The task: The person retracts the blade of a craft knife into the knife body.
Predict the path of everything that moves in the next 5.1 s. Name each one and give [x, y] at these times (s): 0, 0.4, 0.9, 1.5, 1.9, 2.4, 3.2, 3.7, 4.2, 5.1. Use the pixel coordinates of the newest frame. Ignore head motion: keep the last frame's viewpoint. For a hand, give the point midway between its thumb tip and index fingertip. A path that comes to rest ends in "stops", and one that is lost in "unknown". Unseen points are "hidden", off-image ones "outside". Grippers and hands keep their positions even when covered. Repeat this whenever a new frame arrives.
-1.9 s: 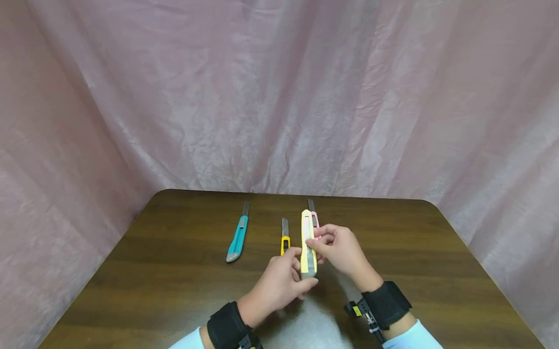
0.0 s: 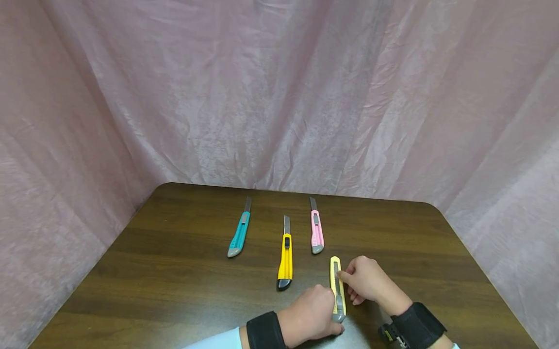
pink craft knife: [316, 230] [316, 230] [316, 230] [314, 232] [312, 227] [309, 228] [311, 237] stops
left hand: [333, 322] [331, 302] [326, 310] [321, 312] [313, 299] [303, 265] stops
right hand: [338, 277] [329, 234] [314, 221] [311, 224] [309, 219] [306, 215] [306, 220] stops

